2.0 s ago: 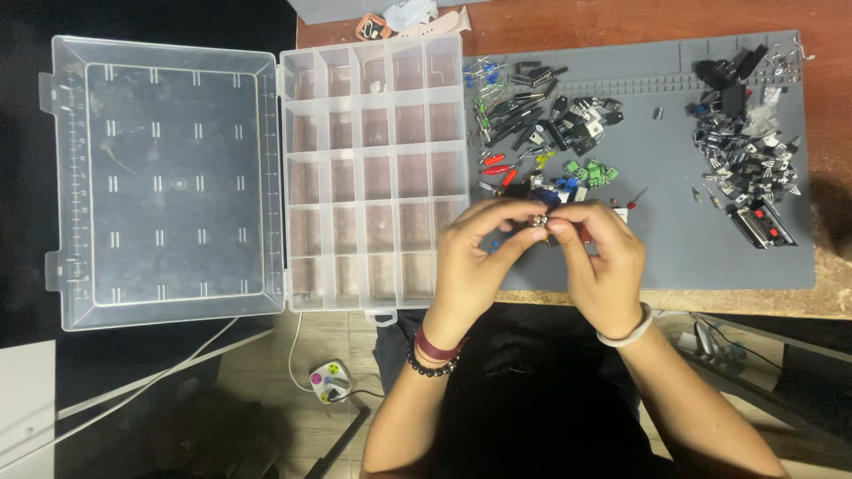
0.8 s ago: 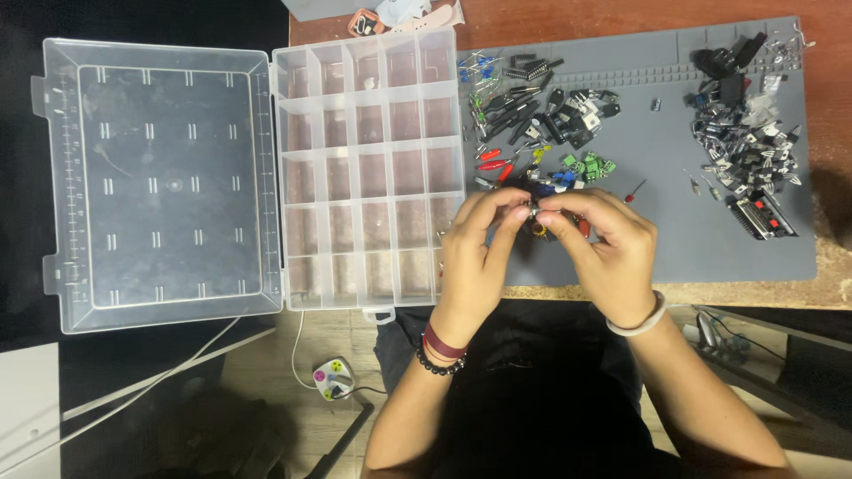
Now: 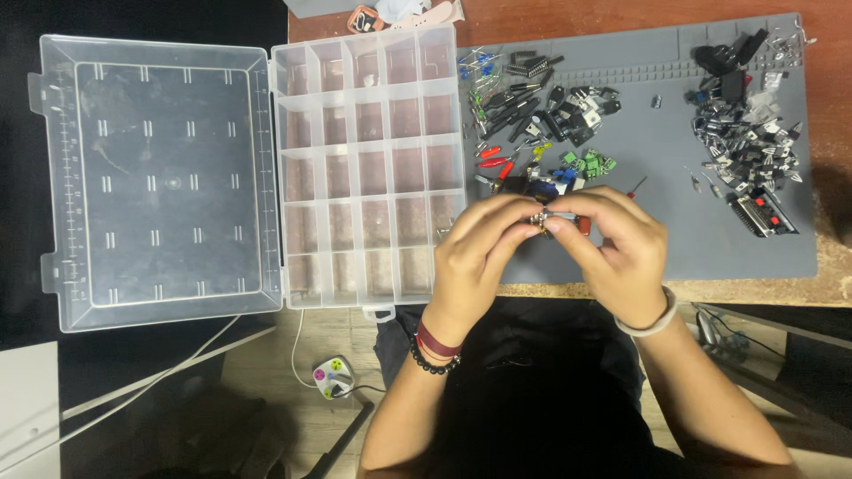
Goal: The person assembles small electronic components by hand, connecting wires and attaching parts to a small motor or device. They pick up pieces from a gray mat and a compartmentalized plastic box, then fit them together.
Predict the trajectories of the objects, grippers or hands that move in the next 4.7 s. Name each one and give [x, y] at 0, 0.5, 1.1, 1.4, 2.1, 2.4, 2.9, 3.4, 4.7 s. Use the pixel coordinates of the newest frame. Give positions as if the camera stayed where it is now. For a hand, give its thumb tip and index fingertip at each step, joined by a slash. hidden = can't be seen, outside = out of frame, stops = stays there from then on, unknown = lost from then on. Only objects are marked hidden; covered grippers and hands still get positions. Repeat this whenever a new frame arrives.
small metal potentiometer: [545, 217] [548, 222] [547, 227] [549, 226] [555, 232] [555, 233] [553, 225] [551, 224] [548, 217]
left hand: [533, 225]/[539, 204] [542, 232]/[550, 219] [535, 235]/[544, 221] [535, 239]/[548, 230] [542, 243]/[554, 228] [542, 241]/[552, 220] [544, 236]/[549, 216] [542, 237]/[550, 216] [537, 228]/[544, 211]
right hand: [552, 215]/[554, 203] [553, 223]/[543, 219] [548, 231]/[548, 216] [549, 230]/[542, 222] [551, 232]/[560, 219] [548, 229]/[558, 220] [559, 238]/[552, 215] [558, 226]/[556, 203] [547, 225]/[542, 204]

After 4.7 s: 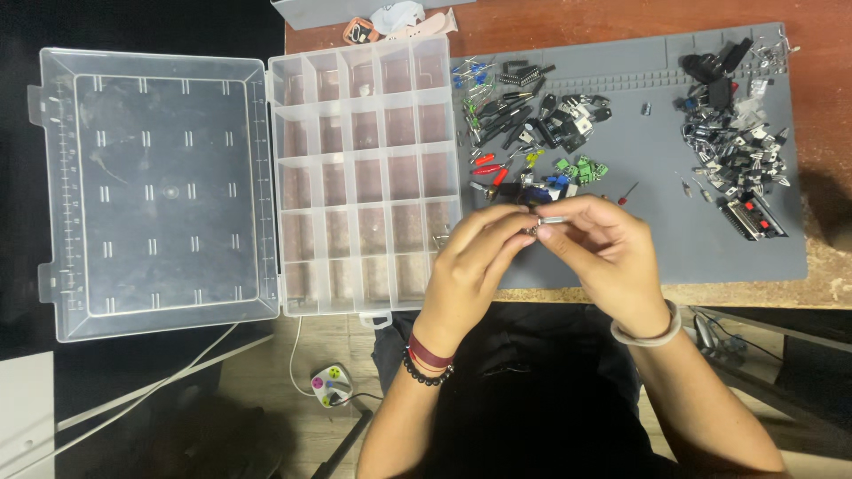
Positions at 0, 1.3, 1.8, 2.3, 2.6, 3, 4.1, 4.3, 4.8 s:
right hand: [540, 231]/[535, 211] [549, 222]/[538, 218] [544, 228]/[535, 214] [545, 232]/[543, 205] [542, 229]/[534, 212] [539, 223]/[529, 213] [545, 215]/[530, 199] [535, 233]/[533, 206] [538, 228]/[541, 192]

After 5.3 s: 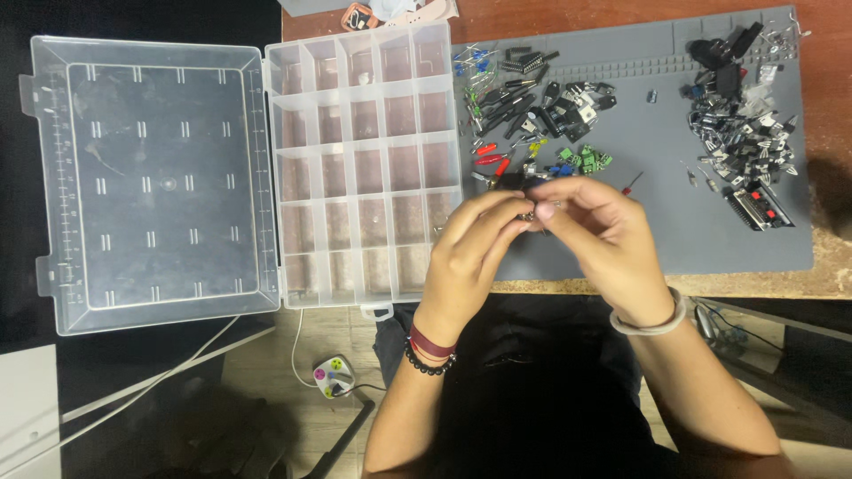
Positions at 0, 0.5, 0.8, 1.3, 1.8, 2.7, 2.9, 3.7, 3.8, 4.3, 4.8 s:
right hand: [540, 210]/[527, 196] [538, 217]/[532, 198] [546, 207]/[536, 192] [536, 227]/[546, 190] [532, 233]/[540, 181] [539, 230]/[544, 191] [544, 225]/[544, 196] [543, 221]/[544, 201] stops

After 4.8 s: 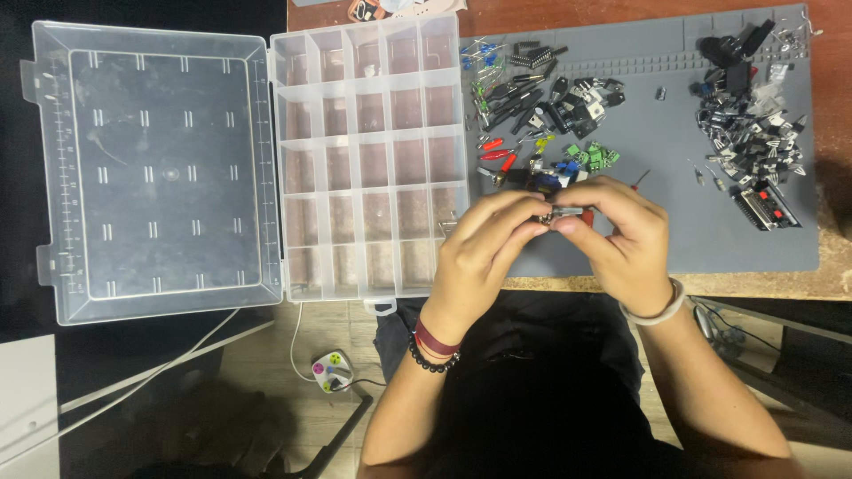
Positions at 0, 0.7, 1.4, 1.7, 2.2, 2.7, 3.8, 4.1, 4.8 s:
left hand: [541, 224]/[550, 204] [539, 225]/[548, 204] [553, 226]/[562, 205] [545, 225]/[554, 204] [553, 229]/[563, 211] [548, 226]/[557, 205] [557, 231]/[567, 211] [547, 227]/[554, 206] [547, 225]/[556, 207]
right hand: [555, 213]/[555, 201] [555, 218]/[553, 198] [574, 207]/[561, 203] [563, 220]/[559, 202] [581, 206]/[556, 214] [573, 213]/[563, 198] [574, 204]/[555, 219] [565, 223]/[561, 201] [576, 206]/[557, 198]

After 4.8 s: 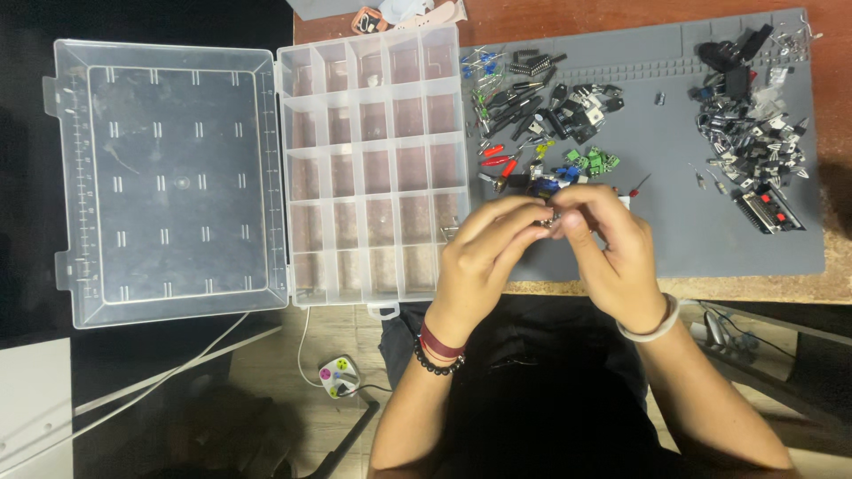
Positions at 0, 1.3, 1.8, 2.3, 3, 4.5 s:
right hand: [574, 210]/[555, 202] [576, 204]/[551, 211] [572, 207]/[562, 217] [571, 209]/[552, 227] [570, 221]/[555, 207] [563, 213]/[541, 236]

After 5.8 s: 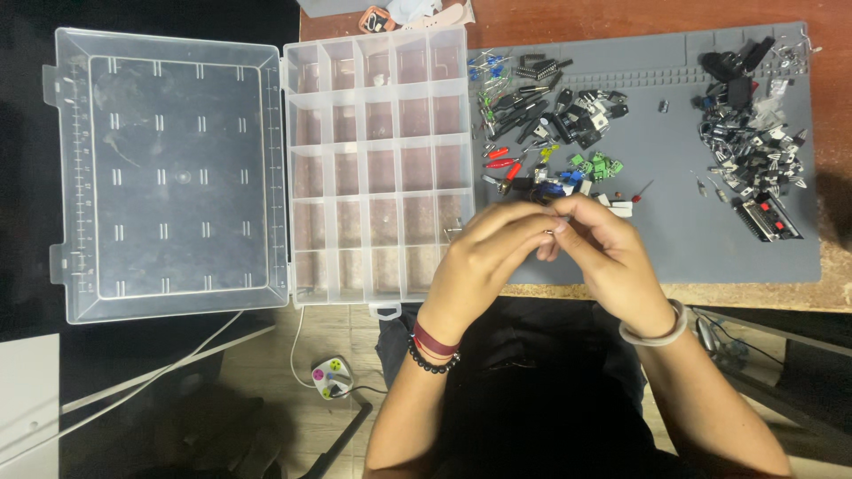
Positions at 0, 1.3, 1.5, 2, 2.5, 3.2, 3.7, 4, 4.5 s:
small metal potentiometer: [554, 228] [537, 238] [536, 235] [542, 235] [550, 231] [543, 235] [541, 236] [546, 231] [550, 230]
left hand: [546, 238]/[560, 222] [536, 219]/[539, 250] [534, 223]/[535, 237] [538, 227]/[538, 237] [541, 231]/[556, 221] [539, 224]/[534, 254] [542, 229]/[541, 240] [549, 244]/[540, 215] [554, 239]/[543, 212]
right hand: [555, 220]/[536, 224] [548, 232]/[542, 241] [545, 234]/[536, 229] [549, 234]/[544, 227] [555, 224]/[553, 231] [553, 226]/[549, 250] [548, 235]/[548, 230] [559, 228]/[556, 231] [568, 216]/[567, 250]

